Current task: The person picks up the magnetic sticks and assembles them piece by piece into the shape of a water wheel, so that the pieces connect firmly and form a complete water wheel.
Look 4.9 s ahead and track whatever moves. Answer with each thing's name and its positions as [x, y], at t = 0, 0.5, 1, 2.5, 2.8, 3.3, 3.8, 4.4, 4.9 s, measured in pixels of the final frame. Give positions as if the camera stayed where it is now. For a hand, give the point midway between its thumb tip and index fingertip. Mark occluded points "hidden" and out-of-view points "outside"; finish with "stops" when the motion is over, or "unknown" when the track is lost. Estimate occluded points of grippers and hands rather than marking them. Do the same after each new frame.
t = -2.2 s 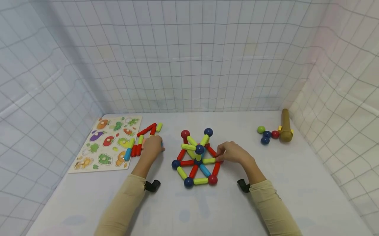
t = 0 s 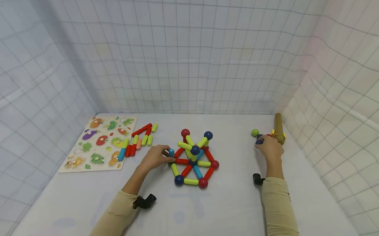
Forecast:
light blue magnetic stick: [171, 153] [171, 154] [172, 153] [172, 155] [171, 155] [176, 143] stops
dark blue magnetic ball: [258, 142] [255, 142] [178, 138] [171, 147] [171, 147] [176, 135] stops
lime green magnetic stick: [150, 140] [150, 140] [150, 140] [150, 140] [150, 140] [150, 140] [155, 141] [161, 142] [180, 148]
left hand: [168, 156] [168, 156] [168, 157] [167, 158] [166, 158] [169, 146] [148, 139] [157, 141] [172, 148]
right hand: [250, 142] [246, 141] [173, 140] unknown

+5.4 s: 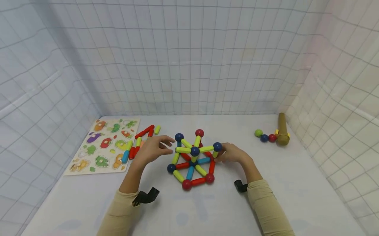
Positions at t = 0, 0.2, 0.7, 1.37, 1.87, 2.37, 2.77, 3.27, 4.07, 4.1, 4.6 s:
light blue magnetic stick: [179, 144] [179, 144] [179, 144] [179, 144] [179, 144] [180, 143] [184, 138] [184, 138] hidden hidden hidden
dark blue magnetic ball: [179, 137] [179, 137] [178, 137] [179, 138] [178, 137] [179, 137] [184, 131] stops
lime green magnetic stick: hidden hidden hidden [167, 157] [171, 160] [171, 160] [173, 152] [173, 152] [173, 152] [173, 153] [172, 156]
dark blue magnetic ball: [264, 138] [264, 138] [264, 138] [264, 138] [264, 138] [264, 138] [259, 133] [253, 126] [172, 141] [172, 141] [171, 148]
left hand: [166, 146] [148, 140] [144, 141] [164, 159] [168, 161] [166, 163] [169, 154] stops
right hand: [209, 157] [209, 157] [209, 157] [209, 158] [209, 157] [223, 147] [257, 133] [246, 128] [165, 141] [165, 141] [165, 147]

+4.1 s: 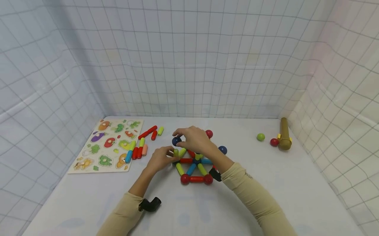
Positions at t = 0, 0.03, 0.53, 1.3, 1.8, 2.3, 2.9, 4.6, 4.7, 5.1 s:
light blue magnetic stick: hidden hidden hidden [183, 142] [178, 150] [177, 150] [177, 150] [177, 163] stops
dark blue magnetic ball: [188, 132] [188, 132] [188, 130] [183, 135] [177, 142] [177, 142] [177, 142] [177, 155] stops
lime green magnetic stick: hidden hidden hidden [187, 151] [189, 155] [189, 155] [189, 156] [198, 156] stops
lime green magnetic stick: [176, 153] [176, 154] [176, 157] [175, 161] [180, 170] [179, 171] [180, 170] [197, 176] stops
dark blue magnetic ball: [176, 141] [176, 141] [175, 148] [175, 153] [180, 162] [180, 163] [179, 162] [198, 167] stops
peach magnetic stick: [144, 150] [144, 150] [144, 150] [144, 150] [150, 152] [156, 153] [173, 153] [187, 160] stops
left hand: [173, 155] [173, 155] [172, 155] [171, 165] [148, 146] [151, 147] [165, 147] [156, 156] [145, 149] [137, 149]
right hand: [169, 141] [169, 141] [169, 148] [203, 176] [209, 167] stops

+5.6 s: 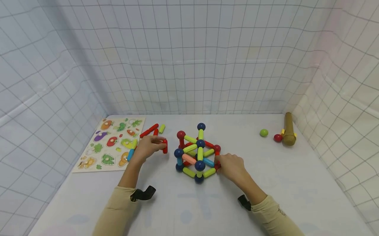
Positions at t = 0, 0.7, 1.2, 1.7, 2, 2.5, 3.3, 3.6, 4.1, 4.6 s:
light blue magnetic stick: [179, 161] [179, 161] [179, 161] [180, 163] [193, 171] [198, 171] stops
dark blue magnetic ball: [178, 153] [179, 153] [179, 153] [179, 154] [192, 163] [198, 163] stops
lime green magnetic stick: [200, 154] [200, 154] [200, 154] [201, 154] [207, 148] stops
lime green magnetic stick: [199, 174] [199, 174] [199, 174] [201, 173] [216, 164] [217, 160] stops
dark blue magnetic ball: [200, 166] [200, 166] [200, 166] [201, 166] [217, 156] [219, 152] stops
peach magnetic stick: [189, 159] [189, 159] [189, 159] [190, 160] [205, 159] [209, 157] stops
red magnetic stick: [165, 146] [179, 143] [181, 143] [180, 144] [184, 156] [187, 158] stops
red magnetic stick: [137, 152] [137, 152] [137, 152] [137, 152] [137, 152] [145, 150] [157, 147] [171, 141] [176, 143] [178, 143]
left hand: [159, 142] [170, 134] [172, 136] [174, 147] [171, 160] [139, 148] [152, 145] [164, 138] [170, 143] [170, 144]
right hand: [210, 168] [211, 168] [208, 170] [196, 180] [211, 169] [214, 164] [214, 164] [214, 165] [214, 164] [213, 161]

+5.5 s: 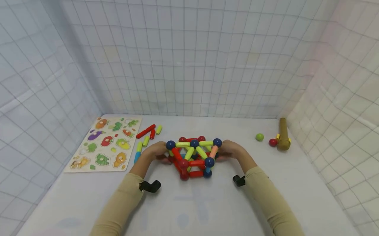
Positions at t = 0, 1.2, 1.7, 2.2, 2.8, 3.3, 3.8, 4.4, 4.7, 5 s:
light blue magnetic stick: [208, 169] [203, 161] [203, 161] [203, 160] hidden hidden hidden hidden hidden hidden
dark blue magnetic ball: [210, 162] [202, 177] stops
lime green magnetic stick: [206, 143] [199, 172] [199, 172] [199, 171] hidden hidden [198, 170] stops
dark blue magnetic ball: [217, 142] [217, 166] stops
peach magnetic stick: [214, 151] [209, 172] stops
red magnetic stick: [197, 163] [191, 176] stops
red magnetic stick: [177, 154] [174, 171] [174, 171] [174, 170] hidden hidden [174, 170] stops
light blue magnetic stick: [137, 157] [137, 157] [138, 153] [142, 143] [199, 156] stops
lime green magnetic stick: [140, 147] [140, 147] [140, 147] [140, 147] [140, 147] [140, 147] [145, 157] [166, 152] [183, 159] [185, 159]
left hand: [167, 151] [157, 139] [132, 153] [142, 142] [195, 156] [186, 153] [141, 158] [158, 151] [174, 156] [178, 157]
right hand: [208, 151] [208, 142] [220, 137] [211, 142] stops

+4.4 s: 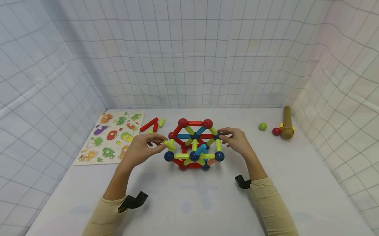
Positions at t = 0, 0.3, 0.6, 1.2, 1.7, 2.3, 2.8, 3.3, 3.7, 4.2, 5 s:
lime green magnetic stick: [168, 144] [185, 150] [187, 151] stops
green magnetic ball: [262, 127] [262, 127] [262, 127] [257, 126] [252, 126] [207, 140] [206, 142] [208, 144] stops
red magnetic ball: [277, 131] [277, 131] [277, 131] [277, 131] [277, 131] [277, 131] [277, 131] [258, 127] [240, 124] [211, 118] [176, 141]
left hand: [161, 143] [176, 148] [180, 149] [164, 129] [168, 132] stops
right hand: [213, 134] [212, 134] [212, 134] [248, 122] [243, 125] [202, 143] [201, 145] [260, 127] [267, 130] [207, 121] [173, 145]

